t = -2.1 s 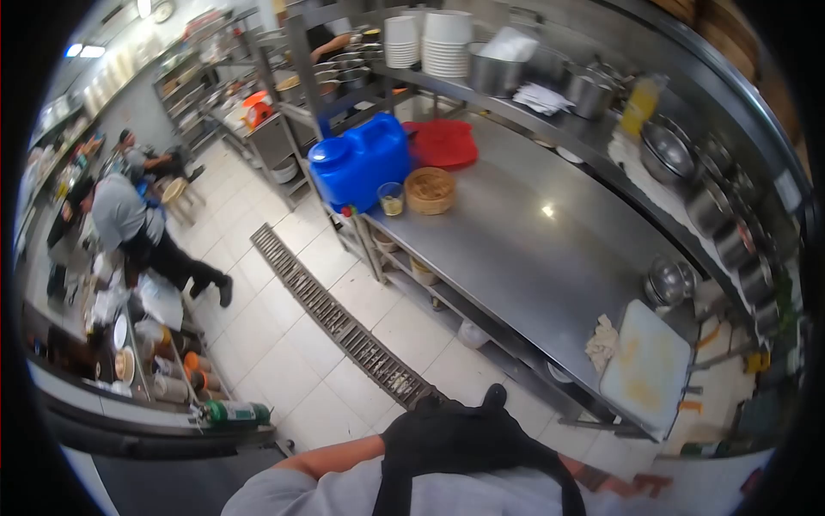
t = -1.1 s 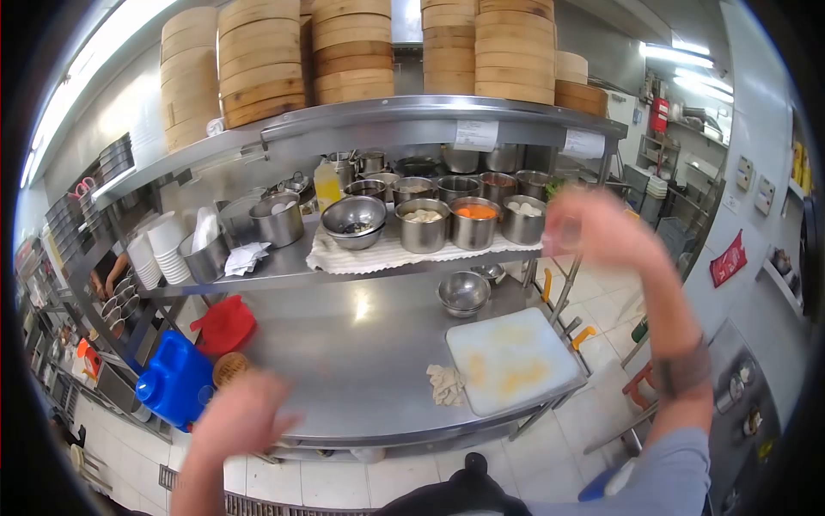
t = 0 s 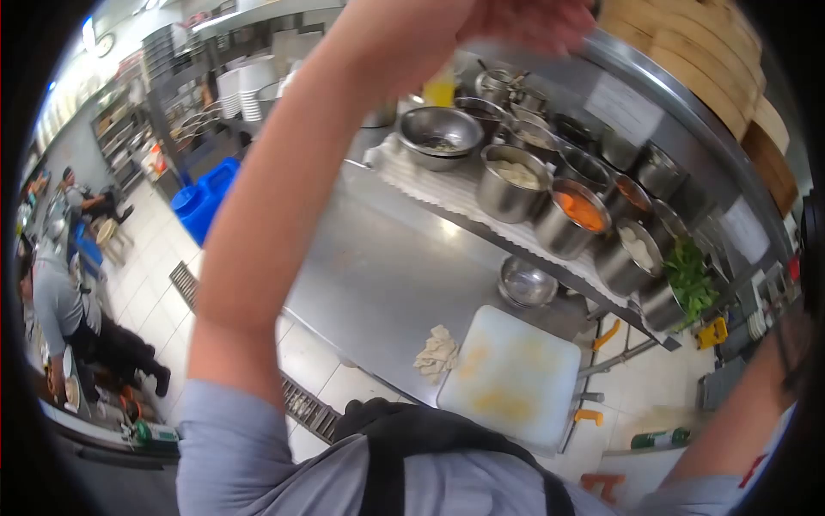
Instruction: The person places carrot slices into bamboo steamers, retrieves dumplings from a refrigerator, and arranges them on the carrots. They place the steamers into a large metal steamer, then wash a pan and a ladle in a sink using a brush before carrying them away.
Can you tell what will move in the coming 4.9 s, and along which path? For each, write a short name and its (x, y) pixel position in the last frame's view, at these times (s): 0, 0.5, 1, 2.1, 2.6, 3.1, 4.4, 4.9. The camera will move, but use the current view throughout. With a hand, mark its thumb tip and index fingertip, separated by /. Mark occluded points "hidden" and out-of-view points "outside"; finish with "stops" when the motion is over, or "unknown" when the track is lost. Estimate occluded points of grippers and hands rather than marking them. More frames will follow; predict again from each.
light bamboo steamer: hidden (355, 342) (338, 316) (351, 295) stops
dark bamboo steamer: hidden (375, 297) (403, 322) stops
left hand: outside/(588, 15) (341, 296)/(356, 302) (319, 290)/(334, 276) (255, 149)/(258, 145) (276, 206)/(279, 203) (265, 238)/(269, 237) (331, 37)/(329, 33) (334, 48)/(330, 48)
right hand: (663, 137)/(664, 62) (364, 318)/(368, 299) (322, 203)/(324, 191) (369, 51)/(373, 50) (338, 75)/(346, 75) (339, 74)/(348, 71) (361, 55)/(364, 48) (353, 36)/(360, 39)

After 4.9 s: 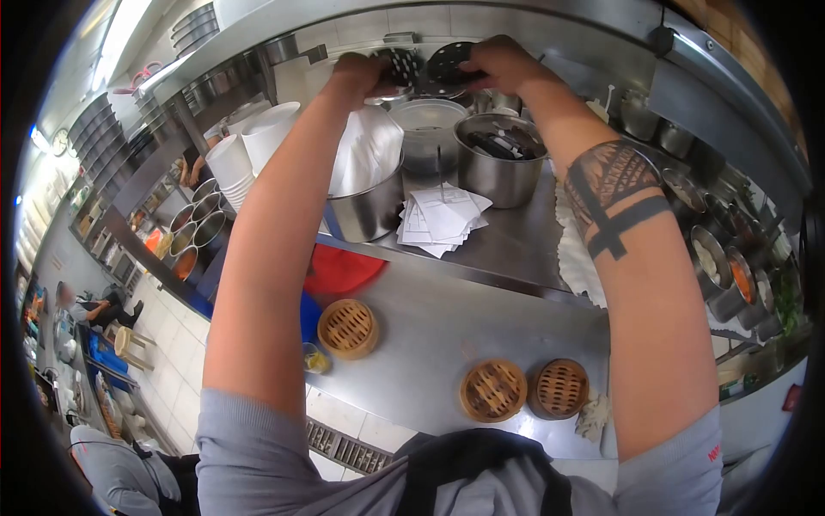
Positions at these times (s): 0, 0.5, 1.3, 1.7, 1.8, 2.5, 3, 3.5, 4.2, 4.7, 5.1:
light perforated steamer liner: (397, 71) (403, 137) (504, 393) stops
dark perforated steamer liner: (452, 66) (493, 181) (561, 406) stops
larger bunch of carrot slices: hidden hidden hidden hidden hidden (742, 270) (750, 263) (754, 255) (763, 258) (590, 406) (582, 410)
left hand: (393, 77)/(382, 77) (413, 131)/(403, 112) (524, 428)/(523, 406) (748, 317)/(759, 308) (748, 278)/(754, 267) (744, 269)/(743, 256) (750, 254)/(746, 245) (757, 242)/(750, 244) (772, 250)/(762, 240) (595, 405)/(593, 392) (584, 410)/(583, 398)
right hand: (452, 56)/(455, 60) (585, 194)/(562, 198) (550, 439)/(563, 421) (771, 320)/(774, 309) (775, 296)/(775, 286) (757, 282)/(752, 266) (762, 270)/(755, 261) (765, 271)/(757, 256) (775, 263)/(767, 258) (744, 275)/(744, 265) (748, 272)/(744, 267)

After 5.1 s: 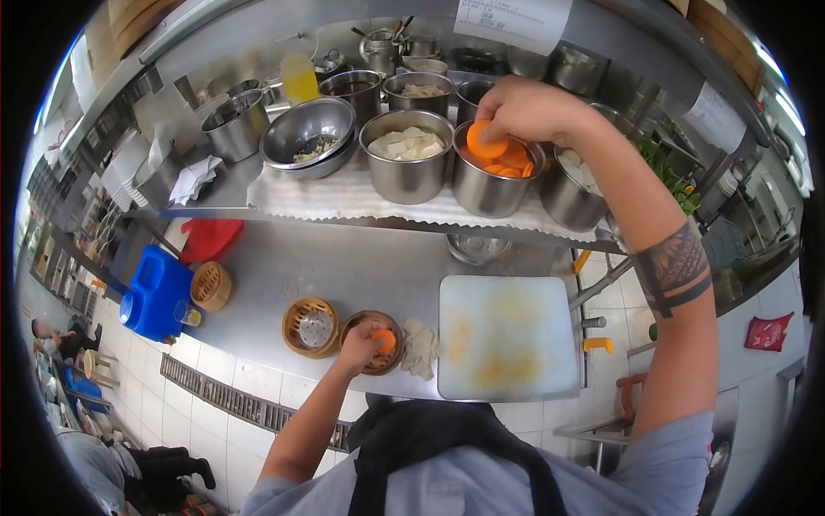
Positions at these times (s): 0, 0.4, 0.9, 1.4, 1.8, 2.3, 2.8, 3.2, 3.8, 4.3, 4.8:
larger bunch of carrot slices: (383, 341) (386, 347) (377, 343) (355, 334) (340, 333) (353, 336) (331, 339) (292, 332) (295, 335) (309, 327) (314, 329)
smaller bunch of carrot slices: (486, 139) (496, 127) (507, 114) (389, 333) (372, 331) stops
left hand: (384, 339)/(385, 328) (390, 342)/(392, 335) (379, 343)/(380, 332) (353, 330)/(357, 328) (337, 328)/(341, 328) (348, 331)/(351, 331) (327, 335)/(329, 327) (285, 329)/(288, 318) (284, 331)/(284, 325) (302, 332)/(301, 322) (304, 332)/(303, 324)
right hand: (494, 140)/(493, 137) (482, 158)/(496, 153) (523, 115)/(529, 109) (389, 339)/(391, 338) (374, 342)/(372, 335) (372, 333)/(375, 322) (350, 332)/(355, 318) (318, 319)/(317, 312) (305, 317)/(304, 315) (315, 328)/(316, 325) (321, 329)/(318, 324)

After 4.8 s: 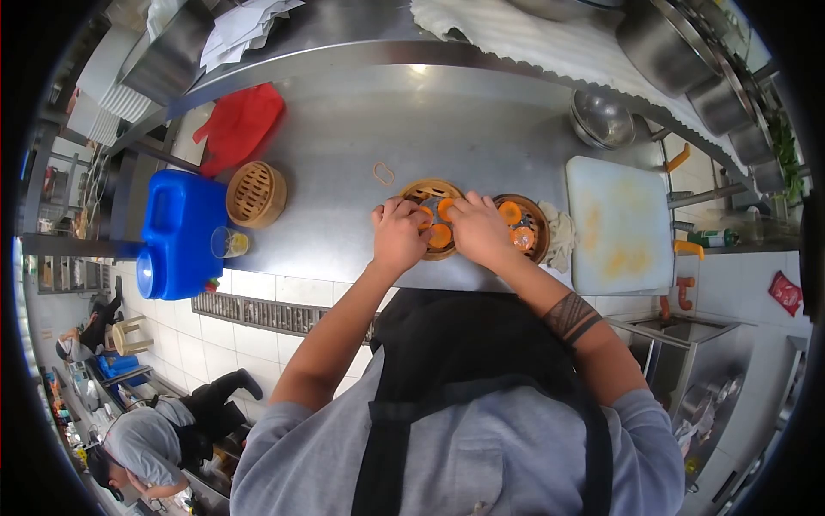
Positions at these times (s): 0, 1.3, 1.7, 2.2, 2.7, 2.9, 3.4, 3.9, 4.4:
left hand: (430, 231)/(429, 221) (557, 370)/(572, 357) (569, 489)/(572, 487) outside outside outside outside stops
right hand: (460, 225)/(454, 219) (559, 406)/(564, 395) (570, 488)/(568, 483) outside outside outside outside outside outside

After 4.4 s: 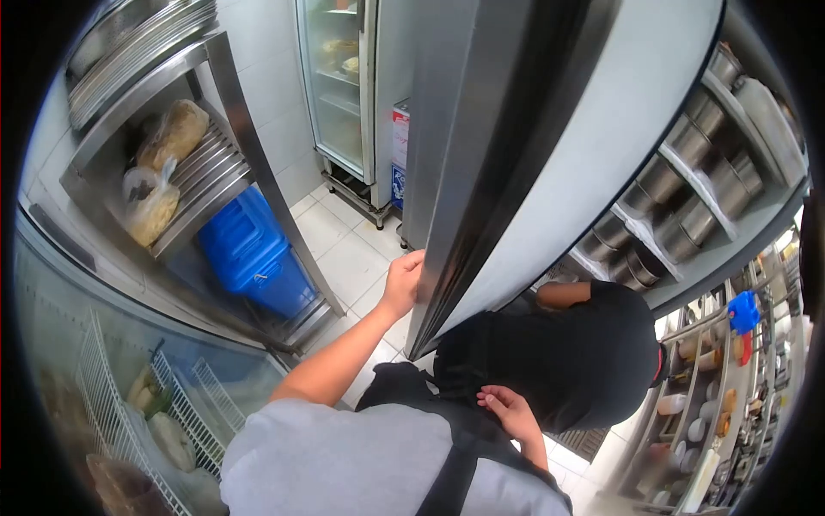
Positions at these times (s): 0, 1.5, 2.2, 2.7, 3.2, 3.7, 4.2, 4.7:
dark steel refrigerator door: (528, 168) (589, 91) stops
grey refrigerator door: hidden (475, 101) (368, 83) (308, 67) stops
left hand: (430, 262)/(436, 274) (517, 152)/(514, 138) (363, 182)/(347, 131) (493, 112)/(491, 101) (499, 61)/(499, 66) (488, 62)/(488, 63) (476, 61)/(461, 64) (485, 57)/(472, 55)
right hand: (490, 396)/(484, 390) (404, 341)/(405, 346) (413, 338)/(413, 341) (452, 307)/(449, 312) (549, 79)/(564, 80) (560, 83)/(575, 85) (541, 64)/(540, 75) (505, 77)/(508, 72)

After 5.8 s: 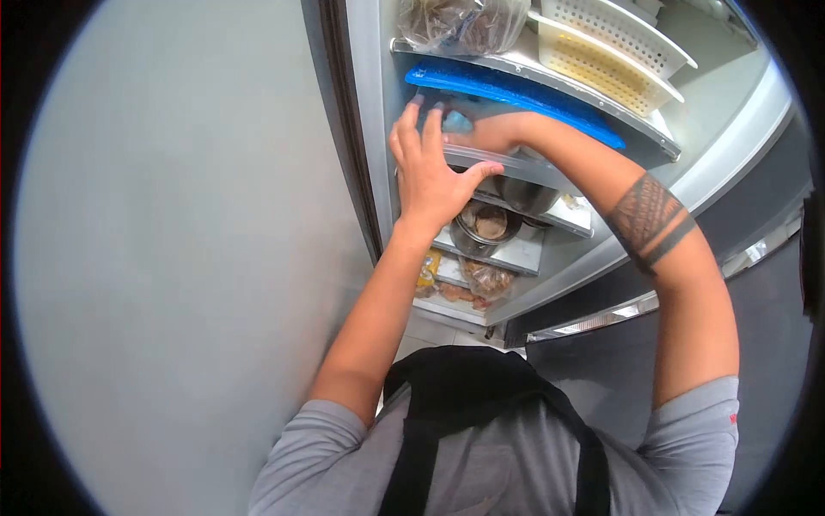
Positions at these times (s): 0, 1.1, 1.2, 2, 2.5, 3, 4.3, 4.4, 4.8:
dark steel refrigerator door: (761, 355) (761, 355) (761, 355) (761, 355) (761, 355) (757, 329) hidden hidden hidden
grey refrigerator door: (181, 239) (181, 239) (181, 239) (208, 212) (272, 240) hidden hidden hidden hidden
clear plastic food container: (496, 152) (523, 110) (528, 108) (484, 90) (484, 90) hidden hidden hidden hidden
blue container lid: (513, 93) (538, 98) (542, 97) (505, 77) (505, 77) hidden hidden hidden hidden
handful of white dumplings: (459, 125) (546, 342) (541, 370) (541, 501) (592, 495) (604, 497) (731, 399) (744, 399) (746, 395)
small handful of white dumplings: hidden hidden hidden hidden hidden hidden (724, 381) (731, 375) (746, 353)
left hand: (500, 171)/(446, 114) (509, 104)/(492, 65) (508, 102)/(492, 60) (332, 442)/(326, 436) (413, 469)/(422, 453) outside (726, 381)/(724, 384) (734, 374)/(731, 376) (748, 354)/(746, 356)
right hand: (436, 144)/(439, 105) (562, 338)/(542, 322) (555, 366)/(539, 350) (555, 487)/(543, 486) (599, 482)/(594, 485) (619, 482)/(612, 484) (735, 397)/(732, 397) (745, 394)/(744, 396) (745, 392)/(747, 395)

